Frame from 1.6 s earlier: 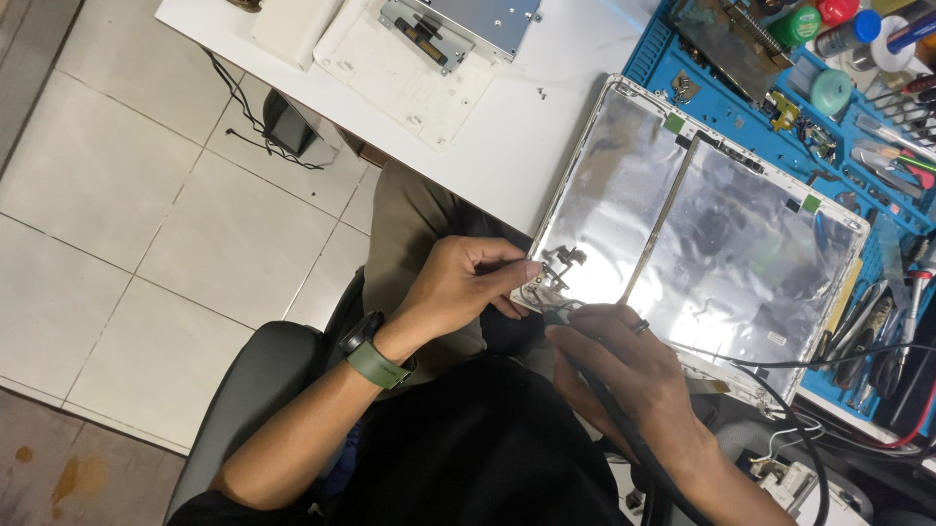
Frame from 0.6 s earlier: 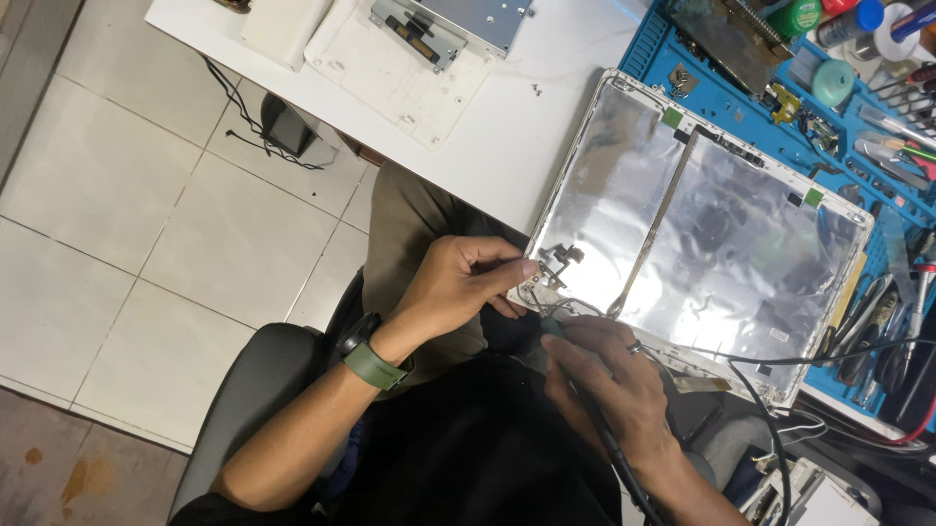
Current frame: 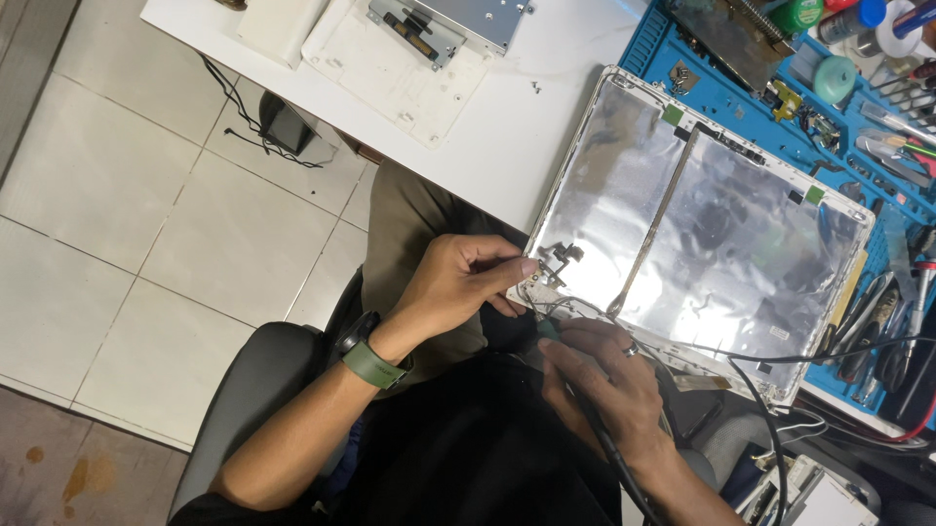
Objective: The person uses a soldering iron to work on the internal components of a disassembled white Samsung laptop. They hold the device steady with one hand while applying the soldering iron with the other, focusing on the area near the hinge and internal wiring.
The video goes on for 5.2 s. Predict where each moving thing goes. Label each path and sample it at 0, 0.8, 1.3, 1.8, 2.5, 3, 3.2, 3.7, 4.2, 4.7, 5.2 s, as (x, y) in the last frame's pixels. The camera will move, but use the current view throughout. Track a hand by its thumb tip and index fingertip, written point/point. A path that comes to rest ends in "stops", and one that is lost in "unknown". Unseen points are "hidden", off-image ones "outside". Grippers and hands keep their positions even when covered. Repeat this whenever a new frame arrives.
black and green soldering iron: (576, 389) (577, 387) (576, 388) (588, 393) (575, 391) (569, 387) (600, 387) (615, 354) (619, 350) (643, 312) (624, 249)
right hand: (546, 355)/(544, 348) (547, 353)/(546, 342) (542, 356)/(544, 344) (557, 368)/(567, 349) (545, 358)/(541, 348) (545, 353)/(538, 346) (564, 362)/(561, 349) (575, 349)/(573, 331) (579, 346)/(577, 330) (585, 320)/(587, 299) (578, 277)/(576, 263)

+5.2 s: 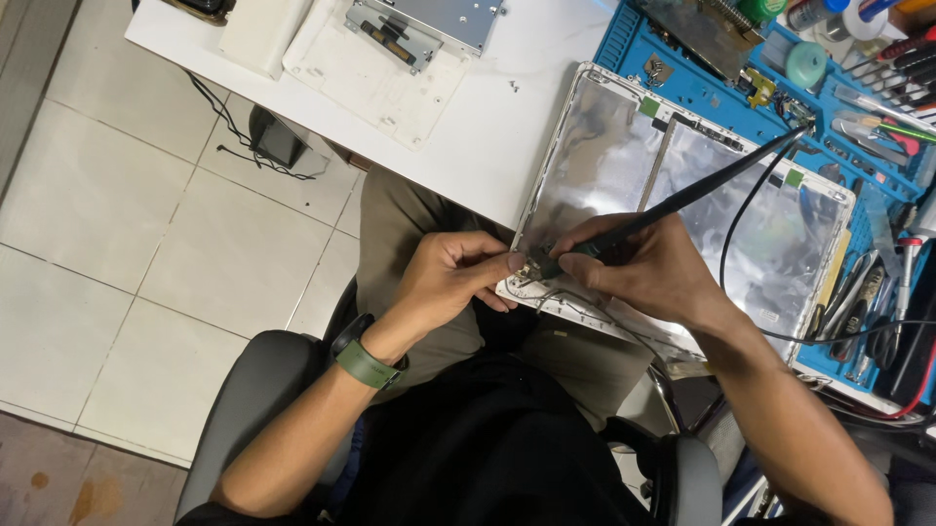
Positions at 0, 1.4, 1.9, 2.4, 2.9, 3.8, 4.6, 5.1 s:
black and green soldering iron: (607, 238) (596, 210) (635, 317) (611, 310) (600, 294) (601, 301) (615, 286) (597, 224)
left hand: (522, 262)/(521, 264) (520, 262)/(522, 267) (517, 280)/(505, 243) (522, 263)/(523, 216) stops
right hand: (564, 268)/(561, 254) (546, 253)/(540, 244) (590, 325)/(596, 303) (569, 303)/(571, 286) (559, 298)/(556, 276) (561, 306)/(556, 284) (560, 298)/(557, 274) (558, 259)/(539, 246)

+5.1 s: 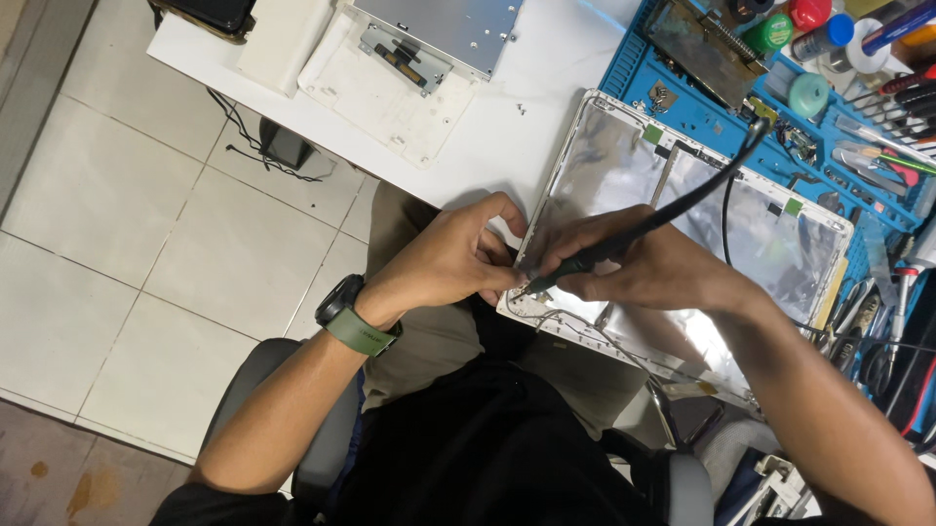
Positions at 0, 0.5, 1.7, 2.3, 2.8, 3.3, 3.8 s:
black and green soldering iron: (597, 251) (587, 233) (590, 243) (617, 269) (620, 281) (627, 315) (593, 376)
right hand: (558, 283)/(540, 270) (557, 282)/(529, 277) (564, 287)/(533, 281) (573, 297)/(554, 275) (576, 300)/(556, 283) (579, 322)/(571, 303) (557, 357)/(554, 340)

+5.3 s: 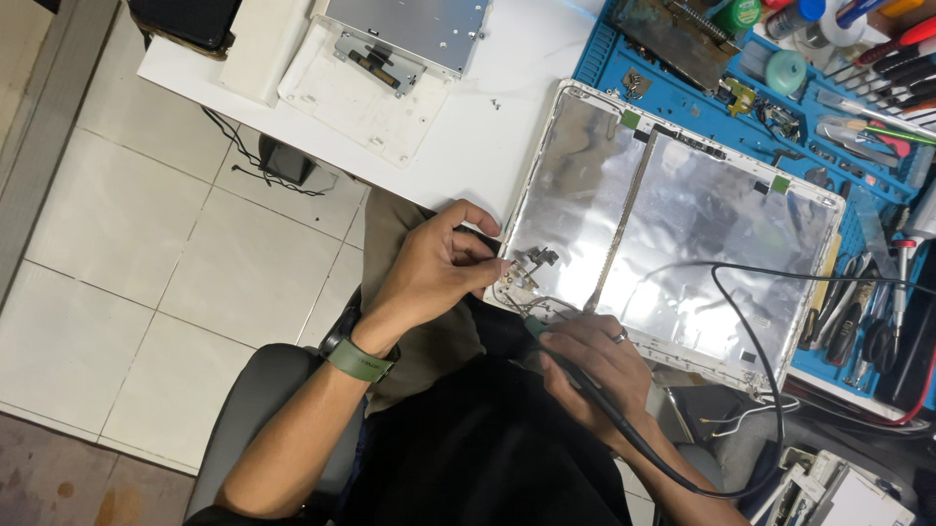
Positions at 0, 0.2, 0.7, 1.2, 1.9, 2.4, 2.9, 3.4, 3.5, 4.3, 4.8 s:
black and green soldering iron: (576, 374) (584, 374) (605, 274) (605, 269) (603, 283) (591, 313) (583, 329) (577, 352) (576, 351) (572, 377) (574, 377)
left hand: (509, 266)/(496, 245) (510, 267)/(496, 247) (490, 271)/(501, 282) (492, 280)/(512, 288) (492, 279)/(510, 288) (493, 282)/(508, 289) (493, 283)/(509, 291) (491, 287)/(499, 305) (490, 286)/(510, 295) (499, 292)/(500, 289) (499, 294)/(499, 290)
right hand: (542, 355)/(544, 342) (545, 354)/(545, 340) (564, 284)/(561, 275) (570, 280)/(568, 270) (563, 290)/(560, 275) (544, 304)/(543, 287) (534, 311)/(540, 305) (542, 326)/(547, 319) (545, 327)/(550, 322) (537, 347)/(535, 338) (539, 350)/(535, 341)

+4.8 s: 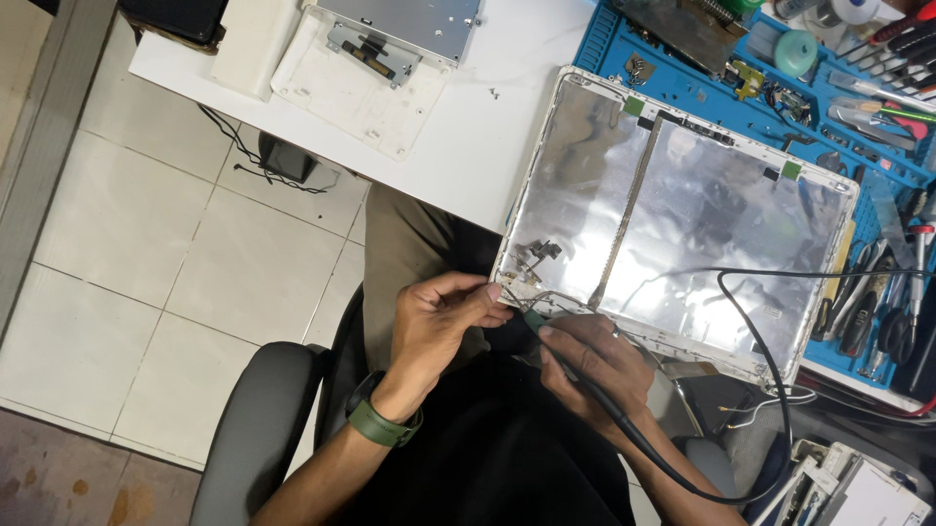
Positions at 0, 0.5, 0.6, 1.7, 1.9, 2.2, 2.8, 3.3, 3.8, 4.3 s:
black and green soldering iron: (576, 373) (597, 364) (596, 362) (582, 366) stops
left hand: (499, 289)/(499, 285) (500, 288)/(502, 288) (499, 288)/(502, 288) (496, 286)/(502, 288) (497, 286)/(502, 288) (498, 286)/(501, 288) (489, 281)/(501, 290) (492, 284)/(502, 290) (487, 275)/(497, 304) (488, 273)/(507, 295)
right hand: (540, 345)/(536, 336) (568, 350)/(575, 328) (566, 348)/(573, 327) (548, 345)/(550, 329) stops

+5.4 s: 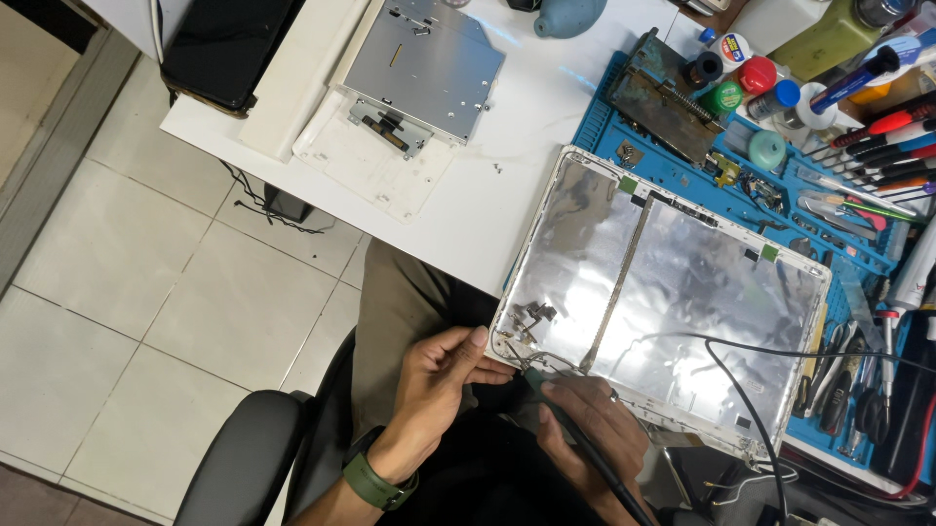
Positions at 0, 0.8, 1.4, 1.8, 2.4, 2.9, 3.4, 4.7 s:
black and green soldering iron: (573, 428) (575, 427) (579, 414) (574, 378) (569, 379) (575, 404) (554, 437) (575, 438)
left hand: (485, 332)/(499, 358) (487, 340)/(504, 360) (486, 343)/(507, 352) (485, 343)/(508, 353) (485, 342)/(510, 353) (481, 347)/(489, 336) stops
right hand: (542, 406)/(545, 389) (546, 405)/(548, 390) (547, 386)/(546, 381) (537, 374)/(534, 356) (532, 373)/(530, 348) (539, 392)/(538, 378) (526, 402)/(524, 392) (543, 407)/(551, 392)

